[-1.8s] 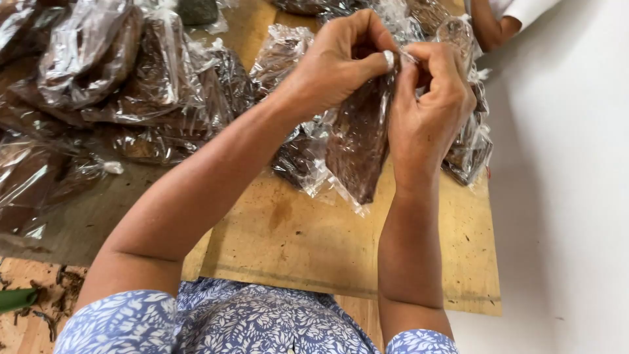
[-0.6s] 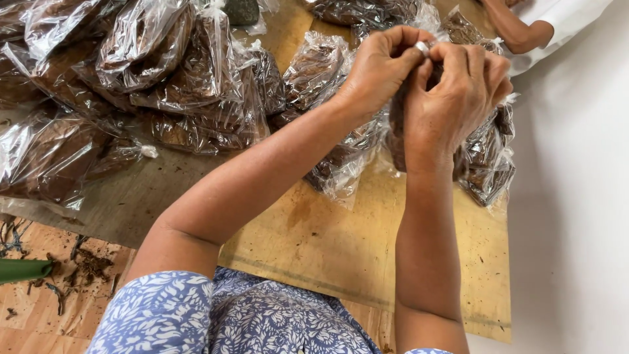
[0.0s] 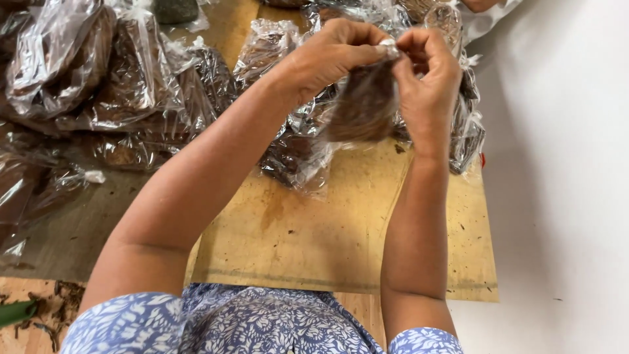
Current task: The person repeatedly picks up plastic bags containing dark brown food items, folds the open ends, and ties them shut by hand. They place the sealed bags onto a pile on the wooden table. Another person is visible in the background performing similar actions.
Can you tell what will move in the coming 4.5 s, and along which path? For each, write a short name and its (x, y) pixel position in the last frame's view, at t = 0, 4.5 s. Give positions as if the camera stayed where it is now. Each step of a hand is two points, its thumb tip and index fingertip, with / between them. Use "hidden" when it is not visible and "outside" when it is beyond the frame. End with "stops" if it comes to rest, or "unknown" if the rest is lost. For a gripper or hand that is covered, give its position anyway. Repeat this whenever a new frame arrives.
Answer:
right hand: (398, 53)/(397, 49) (343, 81)/(340, 80)

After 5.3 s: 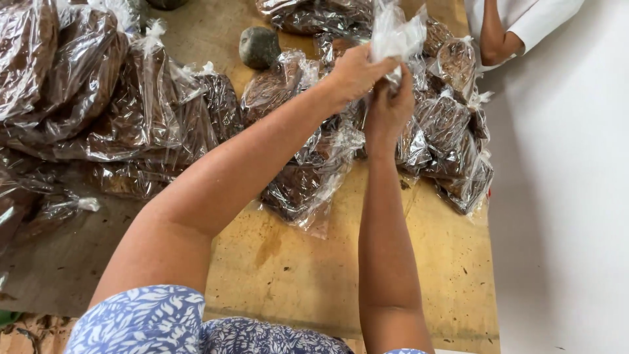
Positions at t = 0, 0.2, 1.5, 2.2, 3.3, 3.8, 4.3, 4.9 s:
clear bag of dark brown slabs: (295, 113) (295, 113) (295, 113) (295, 113) (279, 119) (284, 124) (299, 103) (344, 154)
left hand: (398, 64)/(388, 59) (387, 83)/(367, 12) (239, 4)/outside (362, 134)/(361, 100) (322, 100)/(294, 69) (294, 61)/(299, 81) (287, 13)/(305, 35) (358, 57)/(353, 41)
right hand: (384, 76)/(398, 58) (415, 88)/(419, 64) (375, 126)/(371, 116) (368, 144)/(367, 142) (362, 148)/(358, 146) (362, 147)/(358, 145) (363, 147)/(358, 147) (347, 118)/(352, 83)

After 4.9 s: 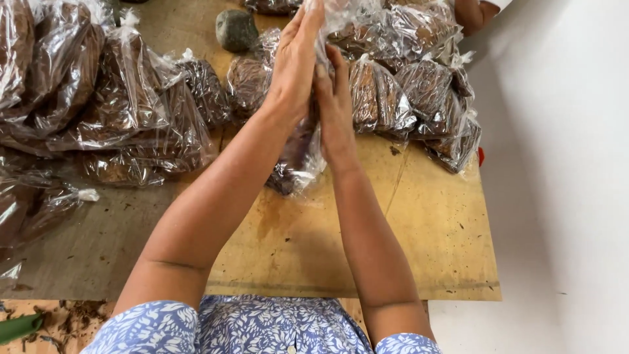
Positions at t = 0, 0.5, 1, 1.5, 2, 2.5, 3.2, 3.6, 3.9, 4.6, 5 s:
clear bag of dark brown slabs: (313, 103) (302, 133) (283, 137) (279, 132) (282, 141) (295, 154) (311, 158) (315, 165) (303, 167) (290, 89) (274, 91)
left hand: (318, 11)/(316, 2) (308, 52)/(307, 70) (281, 82)/(274, 91) (278, 71)/(263, 79) (287, 75)/(290, 79) (328, 81)/(333, 66) (318, 143)/(343, 126) (340, 134)/(350, 136) (335, 131)/(339, 142) (287, 19)/(303, 34) (271, 48)/(291, 48)
right hand: (315, 72)/(321, 45) (330, 86)/(338, 84) (268, 136)/(264, 115) (267, 137)/(264, 113) (292, 114)/(300, 92) (305, 103)/(302, 94) (321, 77)/(319, 81) (325, 61)/(318, 64) (390, 4)/(380, 13) (319, 69)/(317, 73) (289, 67)/(304, 53)

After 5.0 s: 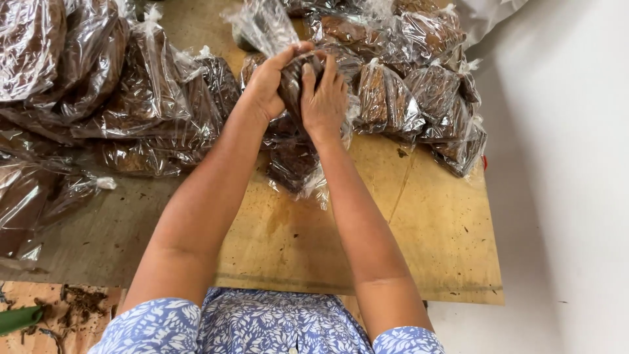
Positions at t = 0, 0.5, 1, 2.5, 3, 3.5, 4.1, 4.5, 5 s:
clear bag of dark brown slabs: (298, 88) (284, 101) (286, 105) (298, 114) (333, 125) (325, 134) (300, 141) (316, 109) (413, 27)
left hand: (292, 49)/(311, 50) (277, 70)/(293, 65) (277, 72)/(294, 71) (285, 67)/(291, 70) (365, 90)/(374, 86) (364, 92)/(360, 117) (361, 116)/(334, 130) (363, 79)/(352, 67) (392, 30)/(397, 31)
right hand: (309, 67)/(322, 55) (279, 106)/(289, 77) (278, 109)/(288, 88) (300, 88)/(303, 68) (331, 68)/(320, 68) (365, 61)/(323, 38) (366, 106)/(347, 87) (385, 66)/(378, 92) (371, 67)/(355, 81)

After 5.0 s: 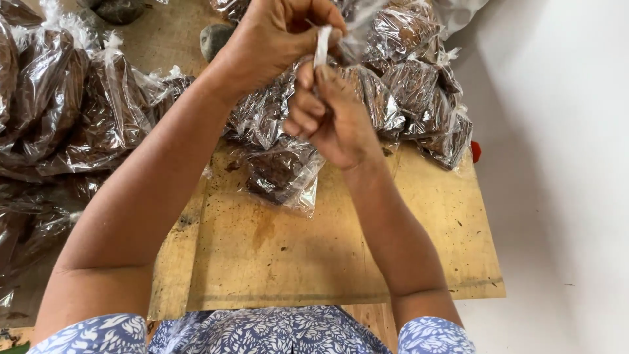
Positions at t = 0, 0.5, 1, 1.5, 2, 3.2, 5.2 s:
clear bag of dark brown slabs: (356, 28) (304, 139) (312, 125) (303, 102) (295, 106) (335, 76) hidden
left hand: (335, 33)/(340, 34) (303, 85)/(306, 77) (305, 48)/(301, 43) (300, 39)/(306, 30) (297, 48)/(279, 20) (322, 98)/(340, 37) unknown
right hand: (320, 73)/(305, 90) (301, 76)/(302, 79) (322, 49)/(326, 45) (300, 53)/(305, 45) (306, 53)/(305, 52) (361, 42)/(362, 41) (278, 110)/(285, 93)

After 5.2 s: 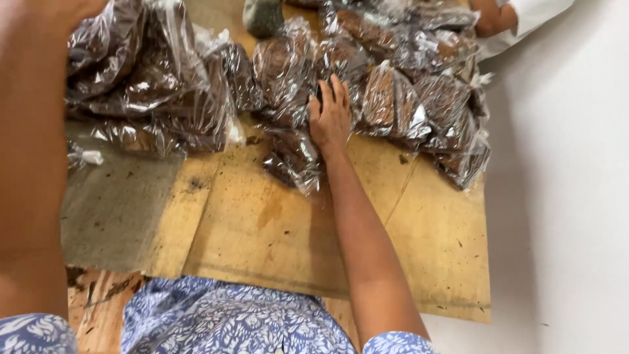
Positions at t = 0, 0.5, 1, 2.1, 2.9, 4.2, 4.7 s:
clear bag of brown food pieces: (285, 74) (285, 74) (285, 74) (291, 89) (336, 113) (403, 90) (401, 89)
right hand: (311, 98)/(319, 83) (316, 102)/(323, 86) (317, 104)/(323, 88) (320, 107)/(326, 90) (377, 65)/(372, 64) (463, 77)/(447, 69) (453, 83)/(435, 68)

